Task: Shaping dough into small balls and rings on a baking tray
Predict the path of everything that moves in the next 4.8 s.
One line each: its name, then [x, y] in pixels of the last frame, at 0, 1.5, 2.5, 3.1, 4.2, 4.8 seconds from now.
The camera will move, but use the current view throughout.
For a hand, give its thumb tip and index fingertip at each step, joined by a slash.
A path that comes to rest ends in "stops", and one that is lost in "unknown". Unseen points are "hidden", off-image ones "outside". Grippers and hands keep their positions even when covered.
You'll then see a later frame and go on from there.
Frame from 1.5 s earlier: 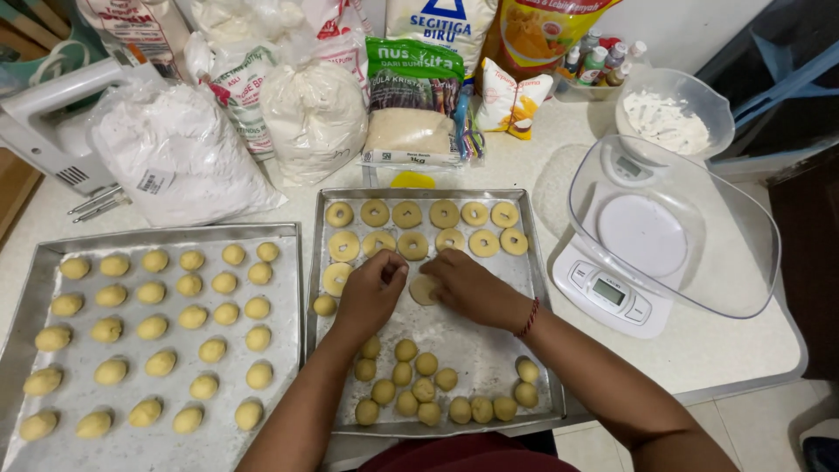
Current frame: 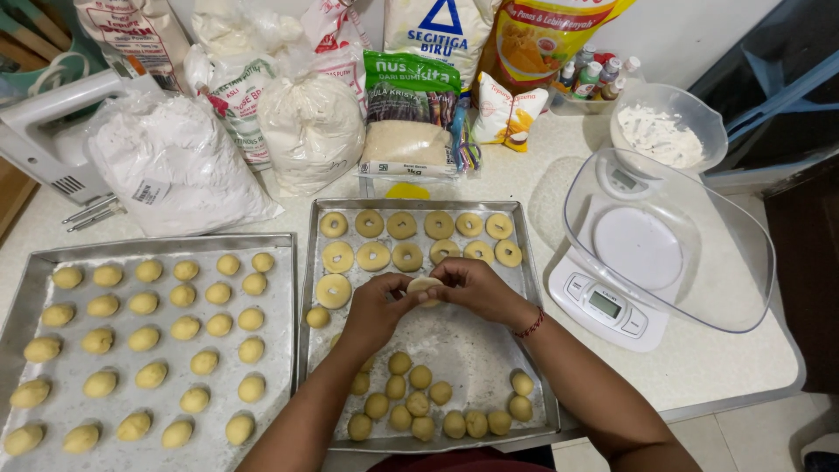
pale yellow dough piece: [423, 287] [428, 292] [426, 295] [414, 297] [428, 302] [427, 306]
left hand: [428, 294]/[423, 290] [431, 300]/[426, 293] [428, 298]/[425, 288] [425, 291]/[388, 241] [414, 303]/[413, 285] [415, 308]/[419, 300]
right hand: [425, 295]/[427, 289] [430, 294]/[429, 292] [435, 284]/[430, 293] [437, 275]/[428, 304] [437, 286]/[430, 275] [436, 304]/[434, 298]

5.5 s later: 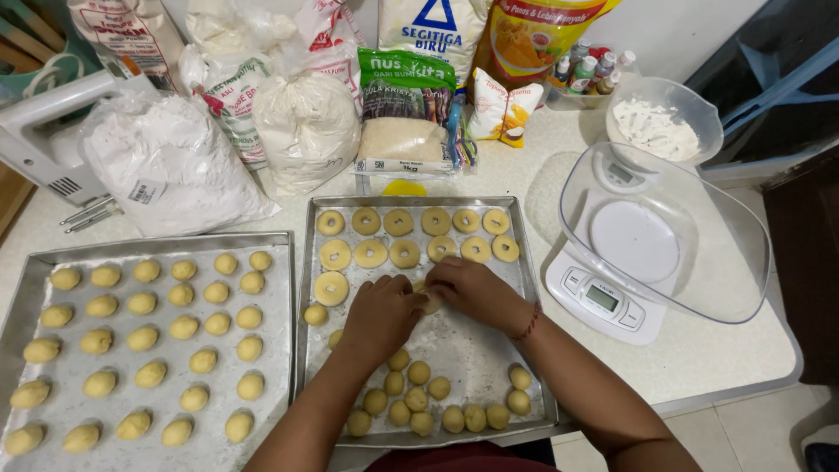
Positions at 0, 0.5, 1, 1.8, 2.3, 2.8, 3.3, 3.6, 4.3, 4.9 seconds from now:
pale yellow dough piece: [427, 298] [429, 299] [428, 301] [429, 302] [423, 308] [418, 308] [386, 286] [367, 289] stops
pale yellow dough piece: [315, 313] [315, 313] [315, 313] [315, 313] [315, 313] [315, 313] [315, 313] [315, 313] [324, 317] [443, 319]
left hand: [417, 310]/[422, 305] [417, 305]/[423, 302] [416, 294]/[414, 284] [409, 298]/[414, 298] [391, 271]/[393, 268] [392, 275]/[396, 271] [456, 327]/[459, 324] [466, 343]/[471, 343] [467, 361]/[473, 363] [401, 292]/[410, 290]
right hand: [434, 291]/[425, 286] [429, 287]/[425, 281] [426, 290]/[420, 278] [436, 316]/[434, 302] [432, 291]/[431, 288] [428, 321]/[431, 314] [397, 303]/[398, 295] [383, 297]/[376, 291] [327, 323]/[323, 312] [443, 305]/[430, 294]

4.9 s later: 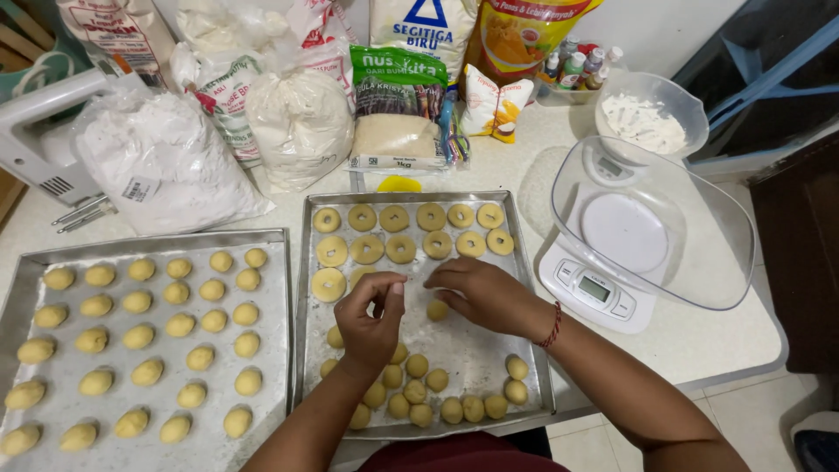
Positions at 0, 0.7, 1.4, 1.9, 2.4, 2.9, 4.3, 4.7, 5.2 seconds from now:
pale yellow dough piece: [438, 309] hidden hidden hidden [445, 292] [427, 284] stops
left hand: [396, 283]/[405, 281] [388, 279]/[397, 273] [376, 269]/[381, 265] [386, 270]/[394, 263] [463, 318]/[440, 277] [421, 288]/[402, 261] [384, 268]/[385, 256] [388, 270]/[389, 258] [427, 293]/[418, 278]
right hand: [437, 296]/[424, 286] [369, 313]/[356, 269] [372, 318]/[361, 263] [379, 286]/[368, 242] [458, 212]/[421, 212] [416, 280]/[417, 273] [431, 301]/[415, 275] [438, 282]/[421, 267] [423, 288]/[425, 263]

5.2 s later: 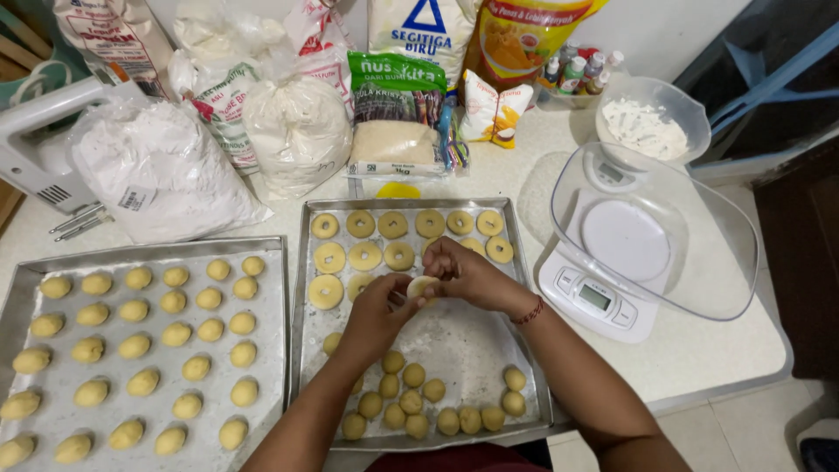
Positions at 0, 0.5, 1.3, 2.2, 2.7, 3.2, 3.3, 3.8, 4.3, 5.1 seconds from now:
left hand: [425, 300]/[416, 285] [424, 291]/[420, 286] [427, 293]/[423, 290] [428, 293]/[424, 289] [429, 295]/[424, 287] [427, 296]/[426, 293] [431, 298]/[431, 294] [424, 293]/[423, 291] stops
right hand: [421, 296]/[423, 270] [426, 292]/[426, 285] [427, 300]/[426, 289] [427, 294]/[427, 286] [430, 295]/[429, 289] [430, 296]/[428, 290] [432, 297]/[429, 293] [427, 294]/[427, 286] [430, 294]/[428, 292] [431, 298]/[432, 299]

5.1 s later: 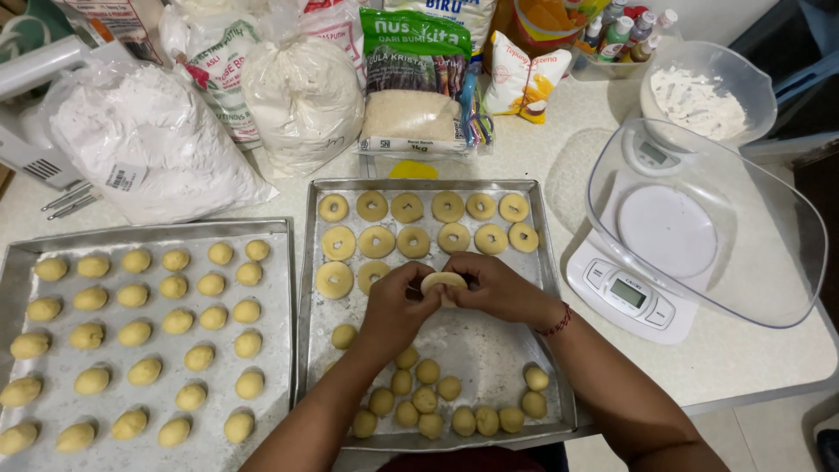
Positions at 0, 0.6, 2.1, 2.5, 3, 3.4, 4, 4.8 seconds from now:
left hand: [441, 289]/[438, 284] [444, 293]/[415, 245] [437, 279]/[444, 271] [443, 288]/[424, 252] [441, 286]/[419, 250] [443, 288]/[420, 251] [390, 264]/[393, 247] [377, 265]/[372, 246]
right hand: [446, 292]/[447, 292] [458, 259]/[439, 292] [453, 272]/[448, 271] [443, 277]/[443, 271] [447, 274]/[443, 277] [447, 280]/[444, 276] [440, 322]/[427, 282] [437, 348]/[425, 291]

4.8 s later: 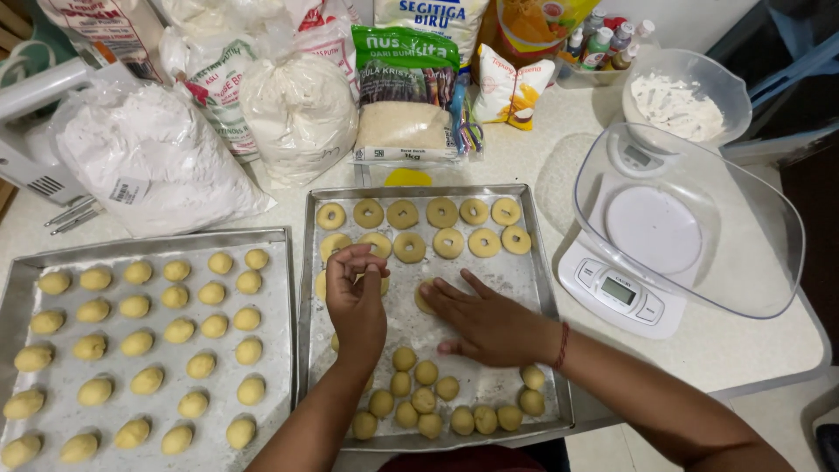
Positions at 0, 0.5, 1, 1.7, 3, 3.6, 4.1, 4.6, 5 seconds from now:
pale yellow dough piece: [427, 296] [424, 303] [409, 294] [410, 284] [410, 284] [410, 284] [410, 284] [410, 284] hidden
pale yellow dough piece: [336, 342] [336, 342] [336, 342] [345, 342] hidden hidden hidden [479, 304] [441, 283]
left hand: [375, 270]/[369, 252] [489, 367]/[479, 374] [495, 377]/[478, 386] [489, 382]/[475, 391] [404, 300]/[415, 308] [385, 294]/[398, 305] [378, 284]/[392, 293] [487, 337]/[452, 298] [437, 288]/[439, 280]
right hand: [435, 349]/[422, 295] [436, 293]/[434, 288] [422, 307]/[414, 293] [350, 350]/[334, 341] [385, 324]/[364, 278] [391, 322]/[374, 272] [386, 328]/[376, 267] [496, 209]/[456, 201] [462, 243]/[446, 261]

